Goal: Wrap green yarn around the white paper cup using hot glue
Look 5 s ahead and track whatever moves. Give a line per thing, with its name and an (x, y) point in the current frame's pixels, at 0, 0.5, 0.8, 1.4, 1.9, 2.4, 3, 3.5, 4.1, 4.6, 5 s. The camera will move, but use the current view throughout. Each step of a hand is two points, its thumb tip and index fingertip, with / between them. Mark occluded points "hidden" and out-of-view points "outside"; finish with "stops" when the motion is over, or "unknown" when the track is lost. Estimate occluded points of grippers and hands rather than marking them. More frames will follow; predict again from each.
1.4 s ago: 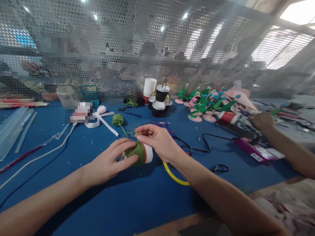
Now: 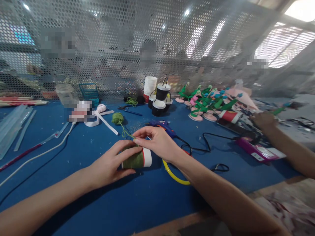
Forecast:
white paper cup wrapped in green yarn: (137, 159) (136, 157) (135, 157) (134, 151) (129, 144) (129, 143) (127, 142) (128, 143) stops
blue hot glue gun: (161, 125) (161, 125) (161, 125) (163, 114) (162, 128) (161, 132) (163, 137) (163, 137) (163, 132) stops
green yarn strand: (127, 133) (123, 128) stops
left hand: (133, 168)/(142, 149) (131, 167)/(141, 153) (131, 166)/(141, 152) (131, 160)/(137, 146) (125, 150)/(132, 141) (125, 150)/(133, 142) (127, 150)/(131, 138) (126, 150)/(131, 140) (123, 153)/(134, 148) (122, 152)/(134, 148) (123, 152)/(133, 145)
right hand: (134, 141)/(133, 137) (138, 133)/(134, 132) (165, 113)/(164, 118) (165, 125)/(165, 120) (156, 140)/(161, 145) (156, 142)/(169, 151) (159, 147)/(167, 154) (159, 147)/(172, 156) (158, 143)/(169, 152) (159, 142)/(168, 151) (159, 144)/(171, 153)

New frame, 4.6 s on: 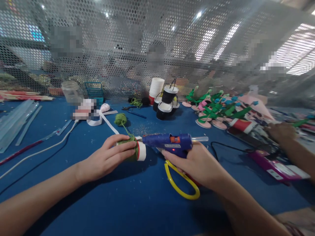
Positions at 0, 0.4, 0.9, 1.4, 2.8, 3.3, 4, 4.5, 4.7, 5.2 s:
white paper cup wrapped in green yarn: (132, 149) (131, 148) (130, 147) (132, 149) (127, 146) (131, 149) (132, 154) (133, 155) (135, 157) (139, 162)
blue hot glue gun: (170, 142) (171, 143) (171, 146) (170, 143) (168, 150) (171, 132) (163, 127) (161, 130) (169, 133) (169, 133)
green yarn strand: (127, 130) (127, 130) (127, 130) (127, 130) (127, 130) (127, 130) (127, 130) (127, 130) (127, 130) (133, 131)
left hand: (123, 156)/(135, 153) (124, 155)/(135, 150) (126, 154)/(133, 147) (125, 156)/(135, 151) (127, 154)/(132, 143) (127, 157)/(134, 150) (128, 161)/(136, 156) (128, 162)/(136, 157) (128, 164)/(139, 160) (131, 168)/(142, 164)
right hand: (163, 149)/(173, 160) (163, 151)/(176, 163) (165, 156)/(174, 165) (163, 151)/(176, 161) (164, 158)/(172, 167) (163, 144)/(173, 150) (162, 127)/(167, 134) (161, 127)/(167, 134) (142, 129)/(141, 141) (137, 139)/(141, 141)

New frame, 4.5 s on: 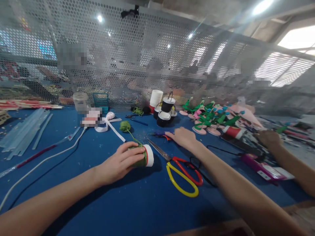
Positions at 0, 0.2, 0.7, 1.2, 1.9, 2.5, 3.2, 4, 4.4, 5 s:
white paper cup wrapped in green yarn: (140, 156) (143, 158) (146, 161) (147, 163) (148, 163) (142, 163) (144, 164) (143, 165) (145, 165) (150, 172)
blue hot glue gun: (163, 136) (172, 136) stops
green yarn strand: (134, 138) (134, 138) (141, 135) (142, 137) (139, 139) (138, 138) (139, 138) (137, 140) stops
left hand: (136, 162)/(144, 158) (136, 164)/(146, 160) (140, 168)/(150, 163) (144, 173)/(150, 156) (141, 169)/(151, 161) (143, 172)/(142, 149) (143, 173)/(147, 156) (143, 176)/(146, 155) (144, 176)/(148, 156) (145, 180)/(152, 168)
right hand: (163, 133)/(169, 140) (147, 134)/(146, 145) (145, 142)/(148, 143) (149, 137)/(153, 142) (144, 142)/(151, 149) (143, 144)/(151, 149) (144, 145)/(150, 150) (143, 147)/(150, 151) (144, 146)/(148, 150) (139, 150)/(145, 153)

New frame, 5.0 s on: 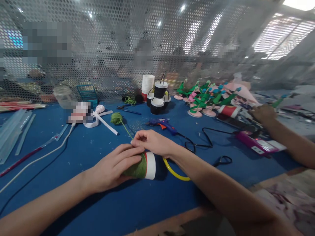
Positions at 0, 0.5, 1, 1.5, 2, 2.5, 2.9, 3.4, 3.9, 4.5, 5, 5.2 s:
white paper cup wrapped in green yarn: (141, 165) (136, 158) (134, 156) (134, 156) (131, 152) (131, 149) (131, 149) (131, 149) (131, 149) (133, 150) stops
blue hot glue gun: (163, 124) (163, 124) (161, 123) (161, 112) (163, 122) (163, 132) (162, 135) (163, 138) (163, 139) (162, 135) (163, 133) (162, 131)
left hand: (136, 173)/(142, 160) (133, 164)/(138, 152) (130, 164)/(137, 152) (125, 158)/(138, 150) (124, 155)/(135, 148) (124, 153)/(134, 145) (125, 152)/(134, 145) (124, 153)/(134, 145) (123, 152)/(133, 146) (125, 155)/(135, 148) (125, 155)/(135, 151) (125, 155)/(136, 152)
right hand: (129, 143)/(135, 146) (156, 117)/(156, 119) (165, 130)/(166, 130) (161, 122)/(162, 122) (159, 137)/(163, 143) (161, 145)/(168, 153) (160, 147)/(170, 154) (163, 149)/(172, 156) (164, 149)/(173, 156) (162, 147)/(174, 152) (162, 145)/(175, 149) (160, 144)/(173, 147)

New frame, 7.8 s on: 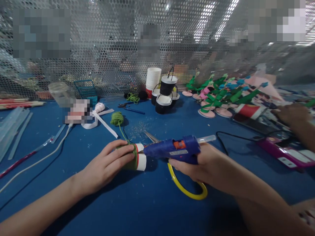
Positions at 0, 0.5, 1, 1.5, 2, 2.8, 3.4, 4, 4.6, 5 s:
white paper cup wrapped in green yarn: (132, 157) (131, 155) (134, 160) (130, 158) (133, 162) (136, 167) (142, 172) (141, 169) (136, 166) (134, 165)
blue hot glue gun: (175, 148) (174, 151) (169, 142) (167, 115) (162, 122) (165, 124) (169, 128) stops
green yarn strand: (124, 134) (124, 134) (124, 134) (124, 134) (124, 134) (137, 130) (132, 136) (130, 137) stops
left hand: (122, 162)/(134, 155) (124, 160)/(134, 153) (123, 165)/(136, 159) (123, 161)/(135, 156) (123, 165)/(136, 161) (133, 176)/(141, 160) (134, 178)/(143, 169) (130, 176)/(142, 167) (138, 179)/(135, 154) (134, 175)/(135, 158)
right hand: (171, 161)/(184, 166) (170, 164)/(185, 168) (165, 156)/(184, 167) (166, 124)/(170, 125) (160, 120)/(159, 122) (144, 129)/(147, 137) (138, 135)/(141, 143) (138, 139)/(143, 146) (134, 140)/(139, 147) (134, 141)/(140, 148)

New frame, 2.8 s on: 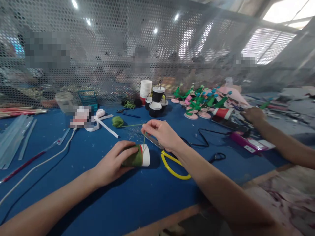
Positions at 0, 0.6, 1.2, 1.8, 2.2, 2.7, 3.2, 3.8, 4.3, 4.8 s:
blue hot glue gun: (158, 124) (160, 124) (160, 124) (160, 124) (160, 124) (160, 124) (160, 124) (160, 124) (160, 124) (156, 117)
green yarn strand: (136, 125) (132, 132) (131, 133) (130, 131) (130, 131) (129, 131) (129, 134) (128, 134) (125, 135) (125, 135)
left hand: (134, 164)/(140, 149) (135, 165)/(142, 155) (132, 162)/(141, 156) (139, 166)/(135, 147) (134, 164)/(135, 149) (136, 166)/(136, 150) (135, 166)/(138, 152) (135, 167)/(143, 149) (133, 168)/(141, 153) (129, 161)/(136, 146)
right hand: (142, 125)/(144, 132) (137, 132)/(139, 139) (136, 136)/(141, 141) (134, 136)/(138, 142) (134, 136)/(139, 141) (133, 136)/(138, 142) (133, 140)/(138, 144) (130, 142)/(134, 146) (154, 118)/(154, 121) (160, 125)/(161, 119)

